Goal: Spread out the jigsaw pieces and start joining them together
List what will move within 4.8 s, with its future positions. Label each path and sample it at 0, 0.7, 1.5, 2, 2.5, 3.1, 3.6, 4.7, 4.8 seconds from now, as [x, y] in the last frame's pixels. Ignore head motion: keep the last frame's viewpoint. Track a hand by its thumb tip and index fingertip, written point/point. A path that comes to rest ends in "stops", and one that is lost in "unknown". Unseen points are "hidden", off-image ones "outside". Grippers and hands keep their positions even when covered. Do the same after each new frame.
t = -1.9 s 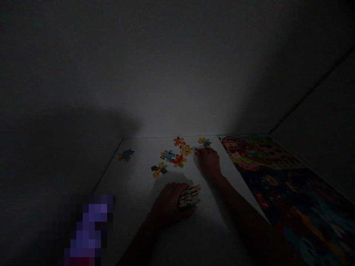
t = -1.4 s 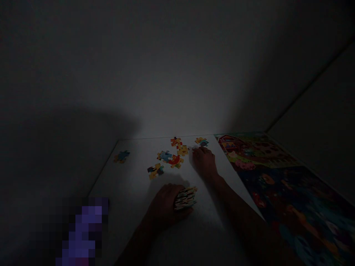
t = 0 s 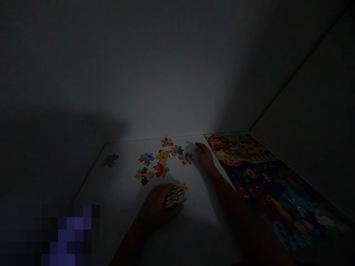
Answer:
stack of jigsaw pieces: [176, 197] [175, 202] [168, 229] [170, 230] [172, 239] [170, 230] [170, 229] stops
yellow and dark green jigsaw piece: [144, 175] [144, 175] [144, 175] [144, 175] [107, 180] [109, 177] stops
red and yellow jigsaw piece: [161, 170] [161, 170] [140, 175] [138, 167] [135, 168] [133, 169] stops
orange jigsaw piece: [167, 143] [167, 143] [167, 143] [167, 143] [167, 143] [166, 141] [158, 147] [143, 146] [139, 153]
yellow and teal jigsaw piece: [176, 151] [176, 151] [147, 156] [145, 154] stops
yellow and red patterned jigsaw piece: [186, 158] [185, 156] hidden hidden [151, 165] stops
left hand: [178, 205]/[175, 188] [176, 212]/[174, 194] [168, 240]/[169, 221] [170, 244]/[169, 222] [175, 252]/[171, 230] [167, 241]/[169, 224] [167, 240]/[168, 220] [171, 242]/[169, 221] [171, 242]/[169, 221]
right hand: [197, 148]/[195, 143] [184, 154]/[187, 145] [138, 184]/[146, 159] [138, 169]/[148, 155] [117, 199]/[116, 176] [159, 146]/[164, 141] [156, 149]/[158, 147] [147, 146]/[148, 145] [147, 148]/[150, 144]

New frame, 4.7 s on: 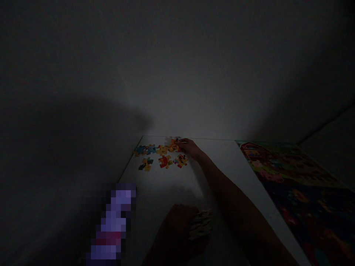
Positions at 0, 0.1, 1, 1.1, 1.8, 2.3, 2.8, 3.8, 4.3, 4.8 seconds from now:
stack of jigsaw pieces: [201, 225] [201, 223] [201, 223] [201, 223] [193, 189] [197, 181] [203, 177] [205, 186] hidden hidden
yellow and red patterned jigsaw piece: [181, 161] [181, 161] [188, 164] [186, 165] hidden hidden hidden hidden hidden hidden
left hand: [200, 238]/[200, 217] [200, 238]/[199, 217] [201, 234]/[200, 213] [201, 235]/[200, 213] [198, 197]/[190, 179] [189, 165]/[191, 158] [208, 196]/[210, 180] [213, 160]/[215, 155] [199, 190]/[193, 173] [224, 168]/[224, 158]
right hand: [179, 143]/[179, 141] [179, 144]/[181, 140] [189, 171]/[191, 159] [184, 168]/[187, 162] [207, 158]/[201, 160] [196, 193]/[196, 171] unknown

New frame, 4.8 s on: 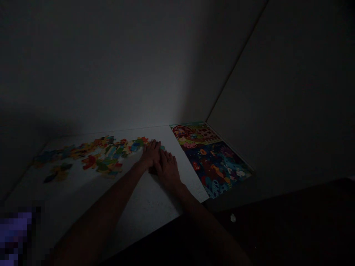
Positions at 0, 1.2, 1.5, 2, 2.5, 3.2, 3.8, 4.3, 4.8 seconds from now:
green corner jigsaw piece: hidden [152, 142] [151, 129] stops
green and yellow jigsaw piece: hidden hidden hidden hidden hidden [162, 144] [164, 137] [164, 137] hidden
left hand: [158, 151]/[158, 143] [161, 153]/[164, 146] [136, 149]/[138, 143] [136, 195]/[127, 177] [161, 160]/[162, 151] [145, 180]/[145, 167] [160, 158]/[165, 149] [133, 151]/[133, 144] [150, 178]/[150, 167]
right hand: [153, 162]/[160, 151] [153, 163]/[161, 152] [151, 152]/[160, 143] [134, 160]/[137, 150] [163, 175]/[167, 160] [137, 143]/[141, 137] [155, 154]/[160, 146] [155, 155]/[163, 146] unknown

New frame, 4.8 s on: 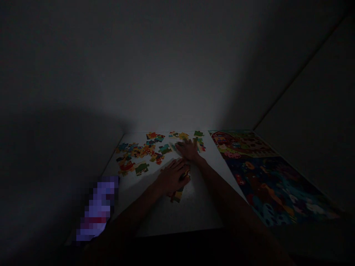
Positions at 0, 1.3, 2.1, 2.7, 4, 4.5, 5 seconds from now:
dark red and green corner jigsaw piece: hidden hidden [178, 168] [178, 166] [171, 155] stops
olive green edge jigsaw piece: [141, 168] [141, 168] [141, 166] [144, 162] [144, 157] hidden hidden
left hand: [189, 178]/[189, 167] [180, 168]/[181, 160] [171, 166]/[170, 155] [184, 169]/[184, 158] [166, 162]/[162, 152] [157, 161]/[155, 154] [148, 156]/[141, 151]

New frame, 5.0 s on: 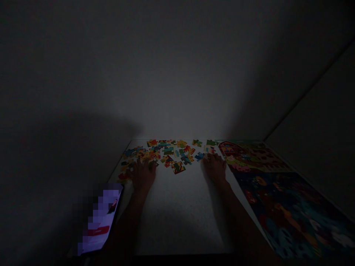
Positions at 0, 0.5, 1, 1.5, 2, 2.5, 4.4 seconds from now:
olive green edge jigsaw piece: hidden hidden hidden hidden [159, 169] hidden [149, 168]
left hand: [153, 164]/[146, 159] [160, 160]/[157, 153] [164, 160]/[160, 154] [158, 156]/[157, 153] [155, 157]/[154, 152] [177, 168]/[175, 158] [173, 168]/[173, 159]

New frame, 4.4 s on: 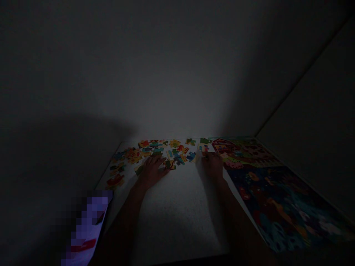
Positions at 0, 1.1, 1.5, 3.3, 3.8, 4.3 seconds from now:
dark red and green corner jigsaw piece: [170, 166] [179, 181] [181, 182] [177, 177] [166, 165] [166, 165]
teal and orange jigsaw piece: [180, 159] [180, 159] [180, 159] [180, 159] [181, 159] [183, 171]
left hand: [167, 169]/[166, 160] [173, 186]/[180, 175] [175, 187]/[178, 174] [172, 183]/[173, 172] [162, 170]/[162, 162] [162, 170]/[163, 162]

